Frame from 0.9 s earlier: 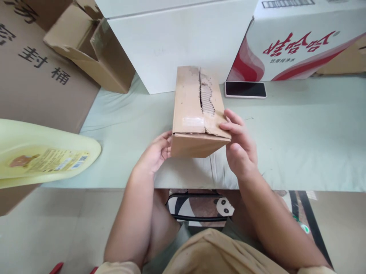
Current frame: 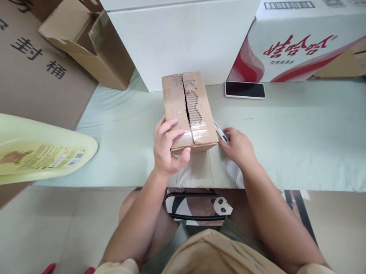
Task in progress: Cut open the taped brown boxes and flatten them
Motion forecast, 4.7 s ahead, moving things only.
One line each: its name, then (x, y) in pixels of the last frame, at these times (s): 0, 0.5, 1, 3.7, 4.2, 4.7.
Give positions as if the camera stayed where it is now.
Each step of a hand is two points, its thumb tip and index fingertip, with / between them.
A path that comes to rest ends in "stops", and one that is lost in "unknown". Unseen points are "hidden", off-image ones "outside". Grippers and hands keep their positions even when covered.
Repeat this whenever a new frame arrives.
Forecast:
brown cardboard box with torn seam: (188, 112) (189, 112) (191, 108) (190, 106) (190, 106) (178, 106)
white utility knife: (221, 133) (237, 112) (260, 140) (232, 124) (230, 123) (228, 116)
right hand: (222, 139)/(223, 133) (238, 123)/(238, 113) (255, 145)/(250, 141) (230, 131)/(228, 130) (219, 137)/(221, 131) (215, 139)/(212, 142)

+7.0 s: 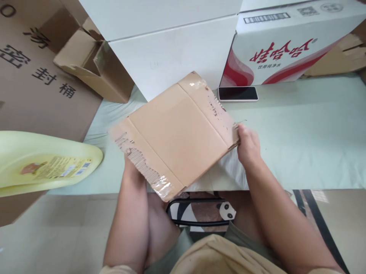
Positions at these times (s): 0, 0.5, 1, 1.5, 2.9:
brown cardboard box with torn seam: (174, 135) (182, 145) (188, 154) (177, 112) (335, 60)

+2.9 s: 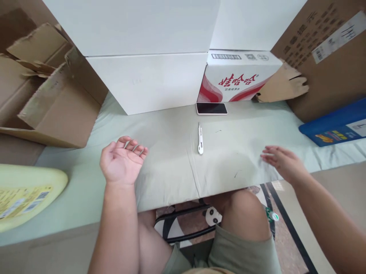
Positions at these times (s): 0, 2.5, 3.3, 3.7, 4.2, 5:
brown taped cardboard box: (51, 103) (51, 103) (136, 141) (178, 155) (182, 157) (166, 136)
left hand: (114, 140)/(123, 141) (15, 177)/(41, 170) (17, 189)/(28, 182) (88, 157)/(130, 145) (115, 161)/(142, 146) (111, 148)/(117, 144)
right hand: (265, 148)/(268, 150) (79, 166)/(85, 162) (133, 156)/(139, 137) (196, 147)/(212, 123) (212, 151)/(205, 145) (202, 151)/(182, 150)

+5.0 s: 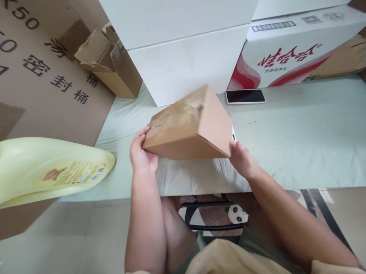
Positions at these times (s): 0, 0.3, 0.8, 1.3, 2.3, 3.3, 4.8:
white utility knife: (234, 135) (234, 135) (234, 135) (234, 135) (234, 135) (201, 134) (202, 137)
brown taped cardboard box: (192, 126) (194, 122) (200, 136) (199, 141) (197, 152) (204, 151) (205, 152)
left hand: (146, 134)/(150, 131) (163, 131)/(180, 144) (181, 146)/(177, 126) (180, 145)/(174, 126) (174, 141)/(165, 129) (186, 142)/(181, 129) (186, 141)/(181, 130)
right hand: (236, 139)/(210, 139) (231, 159)/(217, 137) (221, 159)/(214, 149) (224, 160)/(219, 157) (231, 137)/(236, 128) (219, 157)/(202, 151) (214, 158)/(204, 165)

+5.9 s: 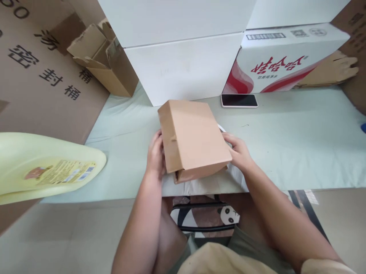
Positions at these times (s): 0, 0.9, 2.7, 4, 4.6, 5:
brown taped cardboard box: (193, 139) (202, 127) (189, 146) (200, 120) outside (309, 75)
left hand: (165, 134)/(166, 131) (164, 139)/(172, 132) (160, 133)/(160, 134) (149, 125)/(155, 123) (141, 123)/(151, 117) (140, 121)/(151, 124)
right hand: (219, 141)/(211, 140) (224, 139)/(217, 131) (230, 137)/(221, 135) (240, 139)/(238, 148) outside unknown

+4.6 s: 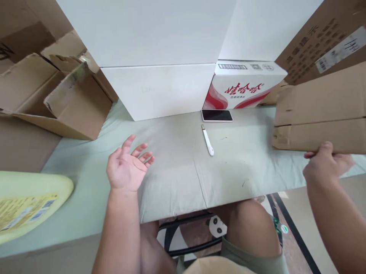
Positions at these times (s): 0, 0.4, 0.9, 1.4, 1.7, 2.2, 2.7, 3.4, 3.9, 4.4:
brown taped cardboard box: (323, 113) (267, 102) (267, 102) (267, 102) (267, 102) (267, 102) (267, 102) hidden hidden hidden
brown cardboard box with shiny tape: (54, 100) (54, 100) (54, 100) (54, 100) (75, 113) (179, 154) (181, 159) (174, 137) (182, 153) (169, 174)
left hand: (122, 146)/(133, 137) (120, 144)/(133, 145) (94, 155)/(113, 153) (75, 165)/(89, 163) (72, 171)/(80, 170) (79, 174)/(131, 152) (143, 151)/(141, 140) (120, 150)/(130, 149) (151, 154)/(153, 162) (134, 169)/(129, 140)

